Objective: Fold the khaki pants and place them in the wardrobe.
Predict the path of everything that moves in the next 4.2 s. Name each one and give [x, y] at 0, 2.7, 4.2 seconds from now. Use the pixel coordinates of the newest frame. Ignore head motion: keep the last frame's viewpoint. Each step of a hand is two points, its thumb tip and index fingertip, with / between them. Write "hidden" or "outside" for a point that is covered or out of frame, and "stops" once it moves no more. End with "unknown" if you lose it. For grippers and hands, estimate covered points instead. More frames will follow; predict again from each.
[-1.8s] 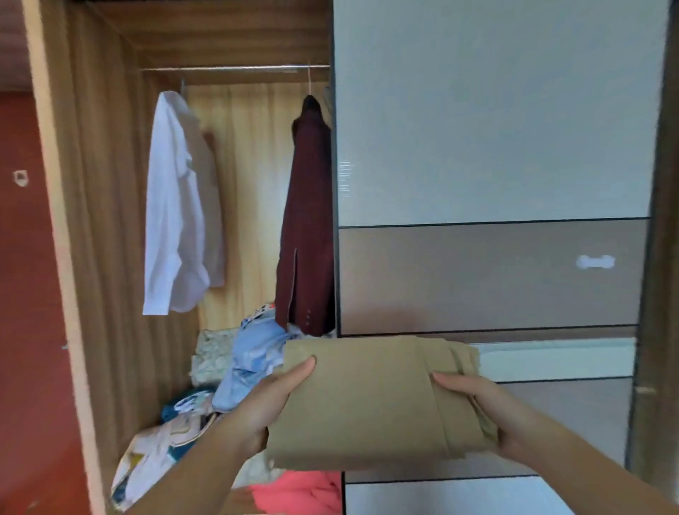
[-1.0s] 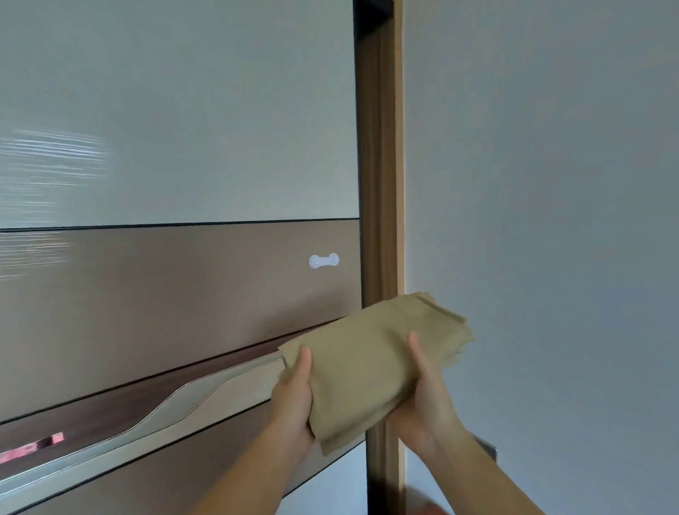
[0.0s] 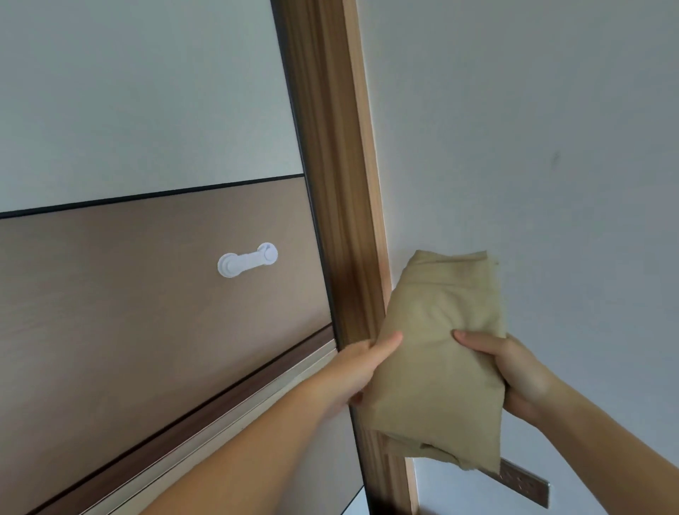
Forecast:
folded khaki pants: [437, 361] [326, 414] outside
gray and brown sliding wardrobe door: [154, 276] outside hidden
left hand: [407, 332]/[406, 348] [231, 417]/[230, 378] outside
right hand: [451, 338]/[440, 327] [347, 384]/[331, 385] outside

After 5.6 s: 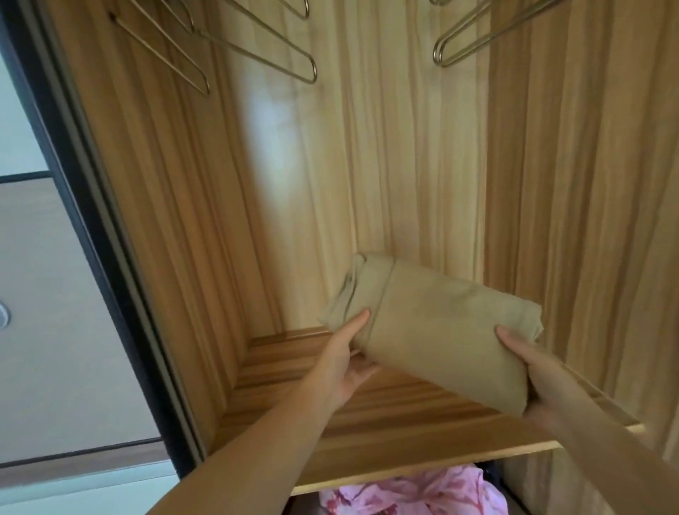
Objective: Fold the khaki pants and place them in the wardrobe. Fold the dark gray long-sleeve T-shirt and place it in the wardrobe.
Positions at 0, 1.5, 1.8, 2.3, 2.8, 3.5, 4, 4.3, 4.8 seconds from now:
folded khaki pants: [437, 331] [378, 334] [381, 334] [370, 334] [370, 334] hidden hidden hidden hidden
left hand: [375, 312]/[372, 316] [345, 333]/[341, 338] [344, 330]/[341, 332] [397, 327]/[397, 319] [461, 449]/[469, 421] unknown
right hand: [494, 326]/[482, 323] [406, 314]/[413, 316] [406, 317]/[414, 319] [416, 322]/[423, 309] [586, 503]/[613, 466] unknown

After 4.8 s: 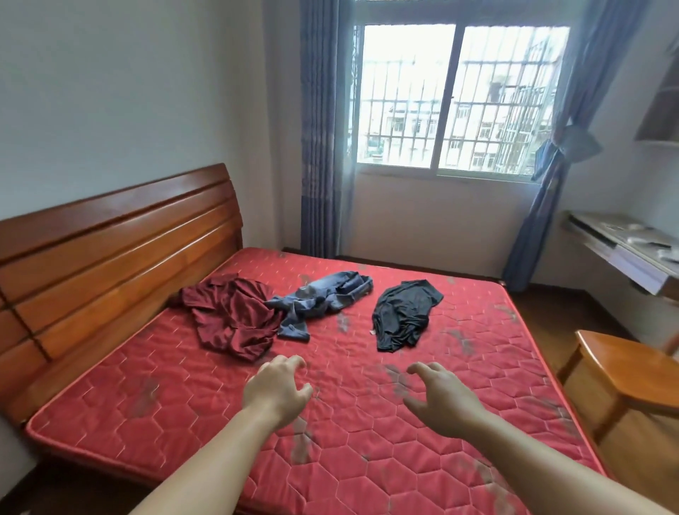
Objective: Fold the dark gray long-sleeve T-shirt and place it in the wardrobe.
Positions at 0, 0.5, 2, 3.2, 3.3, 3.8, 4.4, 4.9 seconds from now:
dark gray long-sleeve T-shirt: [403, 312] [403, 312] [403, 312] [398, 348] [398, 352] [399, 348] [401, 349] [406, 365]
left hand: [312, 377]/[307, 360] [346, 325]/[343, 313] [387, 351]/[384, 336] [405, 401]/[398, 399] [397, 402]/[391, 401] [387, 369]/[380, 374] [383, 359]/[388, 355] [408, 349]/[411, 345]
right hand: [400, 393]/[403, 368] [413, 337]/[420, 323] [400, 349]/[399, 339] [423, 386]/[422, 388] [431, 387]/[431, 391] [434, 383]/[432, 386] [409, 351]/[407, 355] [404, 353]/[403, 346]

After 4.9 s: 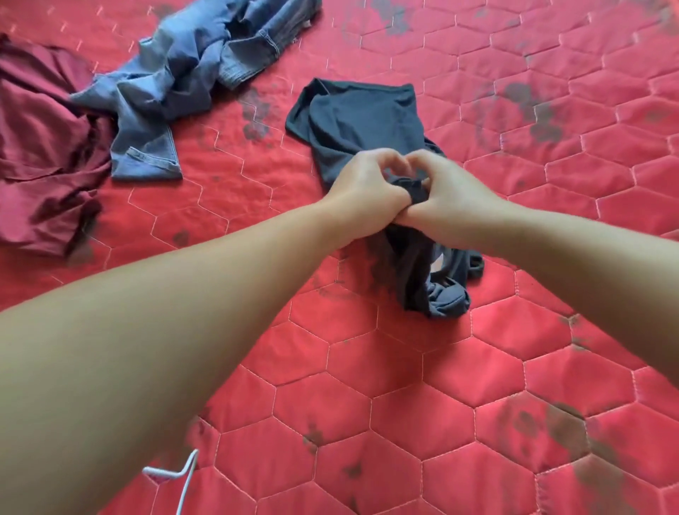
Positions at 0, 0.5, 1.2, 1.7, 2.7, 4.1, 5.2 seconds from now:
dark gray long-sleeve T-shirt: [398, 228] [413, 173] [475, 36] hidden outside [435, 175] [425, 208]
left hand: [403, 196]/[415, 180] [334, 269]/[338, 245] outside unknown
right hand: [389, 215]/[388, 185] [519, 12]/[485, 9] outside unknown

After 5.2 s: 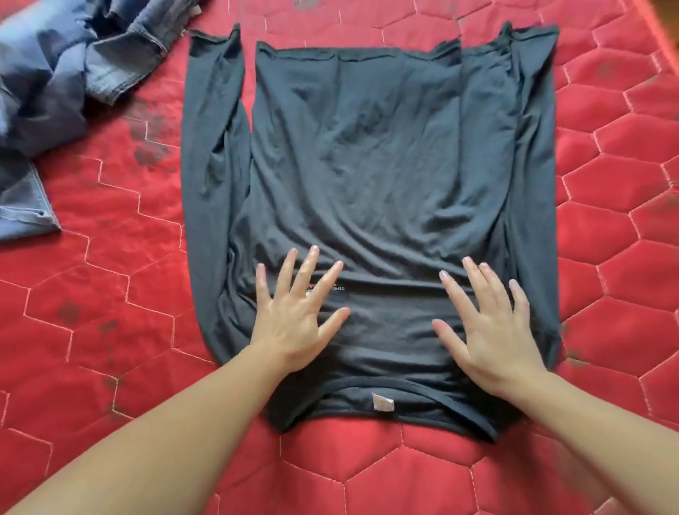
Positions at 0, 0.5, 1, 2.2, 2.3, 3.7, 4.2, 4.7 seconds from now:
dark gray long-sleeve T-shirt: [377, 228] [377, 228] [377, 228] [362, 194] [360, 195] [355, 220] [348, 228] [363, 221]
left hand: [346, 307]/[338, 258] [381, 278]/[368, 239] [458, 235]/[447, 200] [450, 242]/[442, 208] [449, 248]/[441, 207] [500, 286]/[490, 276] [471, 298]/[483, 284] [425, 232]/[424, 233]
right hand: [437, 322]/[446, 279] [461, 272]/[475, 234] [523, 184]/[548, 171] [569, 37]/[569, 27] [490, 11]/outside [508, 407]/[514, 371] [520, 258]/[528, 268] [479, 217]/[480, 205]

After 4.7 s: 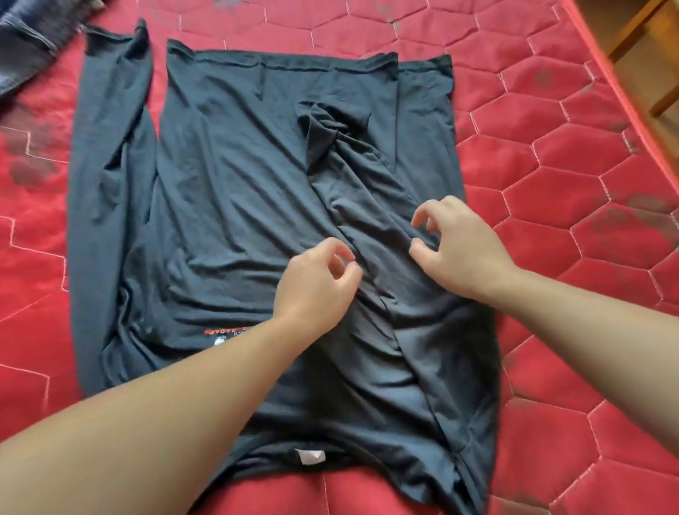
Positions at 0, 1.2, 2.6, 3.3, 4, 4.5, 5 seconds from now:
dark gray long-sleeve T-shirt: [292, 255] [292, 255] [279, 255] [260, 253] [319, 240] [313, 241] [325, 240]
left hand: [353, 260]/[353, 260] [288, 242]/[280, 206] [16, 312]/[29, 303] [28, 191]/[29, 175] [171, 253]/[180, 226] [149, 275]/[150, 249] [151, 279]/[147, 254]
right hand: [413, 240]/[414, 226] [276, 129]/[272, 117] [278, 264]/[294, 229] [281, 265]/[297, 230] [285, 269]/[296, 234] [167, 158]/[199, 142] [257, 154]/[284, 144]

